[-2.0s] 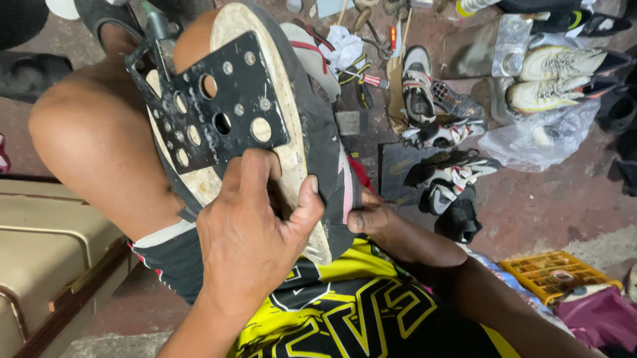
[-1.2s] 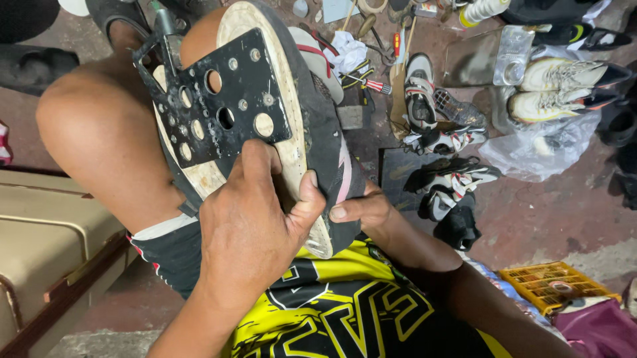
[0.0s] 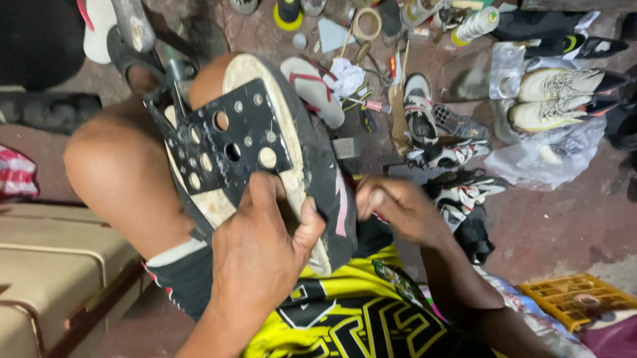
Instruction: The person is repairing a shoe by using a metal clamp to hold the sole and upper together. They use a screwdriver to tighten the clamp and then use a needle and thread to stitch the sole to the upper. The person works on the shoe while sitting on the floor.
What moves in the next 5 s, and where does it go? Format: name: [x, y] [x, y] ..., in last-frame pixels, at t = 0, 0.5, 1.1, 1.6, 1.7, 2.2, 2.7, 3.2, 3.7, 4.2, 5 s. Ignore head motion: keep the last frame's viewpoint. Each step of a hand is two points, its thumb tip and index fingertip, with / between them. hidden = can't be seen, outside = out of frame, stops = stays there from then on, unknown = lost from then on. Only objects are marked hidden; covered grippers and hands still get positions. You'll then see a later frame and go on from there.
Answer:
black and pink shoes held in a perforated metal clamp: [261, 164] [259, 158] [258, 155] [251, 158] [252, 164] [256, 159] [259, 156] [253, 160] [248, 151] [245, 147] [242, 154]
flat screwdriver with yellow and black handle: hidden hidden hidden hidden hidden hidden hidden [360, 169] [354, 169] [372, 160] [376, 174]
left hand: [314, 199]/[277, 192] [312, 199]/[277, 191] [305, 199]/[278, 191] [307, 193]/[280, 191] [309, 194]/[280, 191] [314, 198]/[283, 193] [313, 196]/[285, 190] [293, 207]/[267, 198] [292, 208]/[266, 196] [301, 188]/[274, 183] [301, 185]/[266, 184]
right hand: [371, 195]/[359, 192] [308, 175]/[326, 135] [306, 170]/[314, 138] [303, 170]/[309, 140] [307, 173]/[309, 140] [318, 165]/[325, 139] [307, 160]/[316, 137] [379, 114]/[378, 109] [361, 153]/[357, 141] [380, 167]/[378, 158] [416, 191]/[385, 166]

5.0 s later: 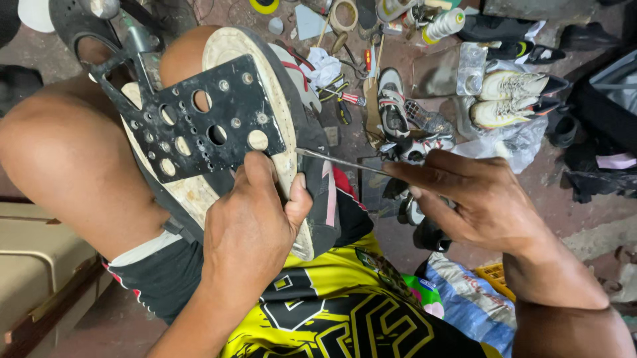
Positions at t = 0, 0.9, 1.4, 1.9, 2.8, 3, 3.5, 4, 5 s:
black and pink shoes held in a perforated metal clamp: [239, 144] [241, 143] [247, 140] [246, 135] [243, 140] [248, 143] [248, 135] [248, 140] [246, 143]
flat screwdriver with yellow and black handle: [378, 172] [370, 173] [368, 184] [385, 174] [364, 169] [364, 175] [360, 167] [370, 160] [355, 166]
left hand: [303, 181]/[265, 179] [302, 175]/[266, 176] [305, 174]/[271, 172] [306, 172]/[270, 173] stops
right hand: [421, 191]/[393, 165] [422, 205]/[385, 168] [414, 206]/[374, 175] [434, 214]/[404, 173] [404, 196]/[370, 158] [416, 209]/[382, 167] [406, 200]/[374, 160] [415, 194]/[389, 152] [398, 197]/[364, 151]

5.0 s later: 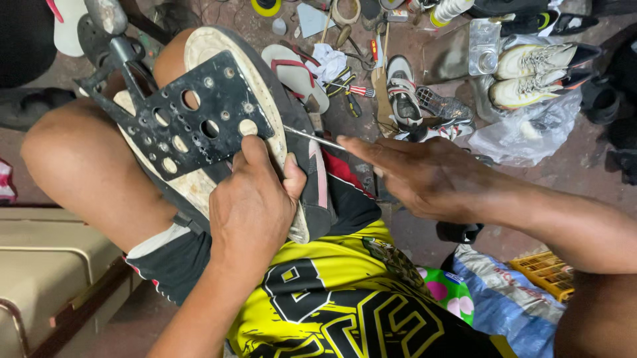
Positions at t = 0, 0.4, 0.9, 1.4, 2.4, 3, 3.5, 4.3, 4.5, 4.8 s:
flat screwdriver with yellow and black handle: [343, 149] [355, 138] [341, 132] [350, 143] [350, 128] [333, 123] [340, 135] [345, 157] [341, 156] [342, 169]
right hand: [388, 176]/[345, 131] [403, 174]/[370, 123] [381, 168]/[341, 123] [399, 176]/[365, 128] [392, 165]/[366, 116] [374, 157]/[335, 108] [390, 166]/[350, 120] [382, 206]/[351, 149] [387, 214]/[347, 150] [388, 223]/[350, 165]

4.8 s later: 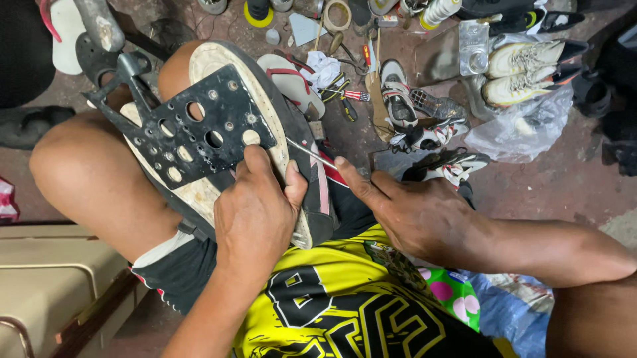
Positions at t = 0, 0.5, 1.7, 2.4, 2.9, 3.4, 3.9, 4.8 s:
flat screwdriver with yellow and black handle: [338, 170] [341, 185] [342, 129] [336, 150] [346, 153] [339, 148] [341, 171] [347, 192]
right hand: [387, 221]/[346, 166] [386, 231]/[344, 176] [397, 168]/[353, 118] [389, 195]/[341, 149] [398, 190]/[356, 146] [390, 179]/[345, 141] [382, 214]/[347, 165] [391, 227]/[354, 183]

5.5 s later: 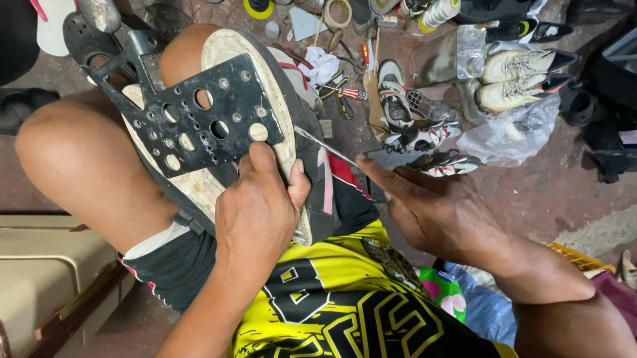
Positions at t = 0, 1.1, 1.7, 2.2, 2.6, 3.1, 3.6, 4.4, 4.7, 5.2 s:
flat screwdriver with yellow and black handle: [358, 167] [338, 175] [348, 171] [361, 165] [342, 155] [331, 184] [346, 160] [331, 185] [338, 203] [346, 191]
left hand: [301, 163]/[267, 168] [299, 159]/[265, 164] [299, 161]/[263, 167] [299, 163]/[264, 169] [299, 165]/[263, 171] [297, 164]/[262, 171] [299, 167]/[264, 171] [299, 168]/[265, 172] [303, 177]/[267, 170] [299, 179]/[266, 170]
right hand: [396, 198]/[369, 157] [370, 215]/[348, 165] [377, 211]/[357, 160] [393, 209]/[371, 157] [372, 197]/[350, 143] [355, 226]/[341, 173] [371, 203]/[357, 154] [353, 234]/[343, 180] [362, 245]/[347, 194] [374, 234]/[358, 185]

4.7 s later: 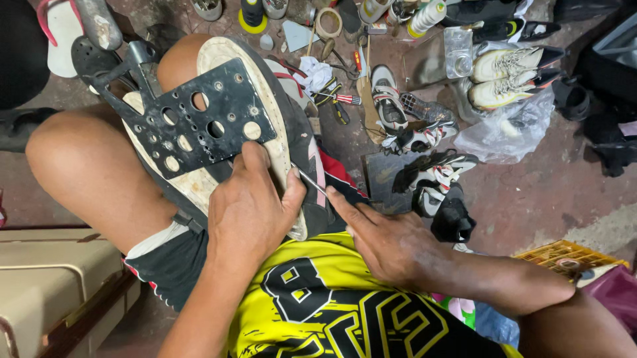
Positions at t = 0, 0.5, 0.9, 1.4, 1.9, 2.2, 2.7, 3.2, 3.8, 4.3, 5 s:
black and pink shoes held in a perforated metal clamp: [237, 136] [234, 134] [234, 131] [244, 127] [237, 132] [240, 133] [234, 130] [236, 132] [230, 137] [237, 143] [226, 147]
flat screwdriver with yellow and black handle: [330, 197] [337, 184] [335, 178] [383, 144] [314, 120] [322, 115] [338, 174] [342, 180] [339, 186] [338, 184] [337, 199]
left hand: [295, 172]/[260, 166] [291, 173]/[259, 165] [291, 172]/[259, 164] [280, 169]/[259, 169] [286, 172]/[258, 180] [285, 186]/[258, 188] [328, 248]/[278, 202] [285, 197]/[254, 184] [283, 187]/[264, 166] [273, 181]/[270, 158] [256, 183]/[253, 159]
right hand: [355, 237]/[339, 188] [366, 225]/[349, 177] [365, 214]/[342, 166] [371, 187]/[373, 180] [311, 155]/[309, 152] [324, 150]/[323, 153] [339, 194]/[328, 183] [350, 213]/[311, 178] [355, 211]/[316, 199] [362, 214]/[319, 203] [337, 229]/[301, 196]

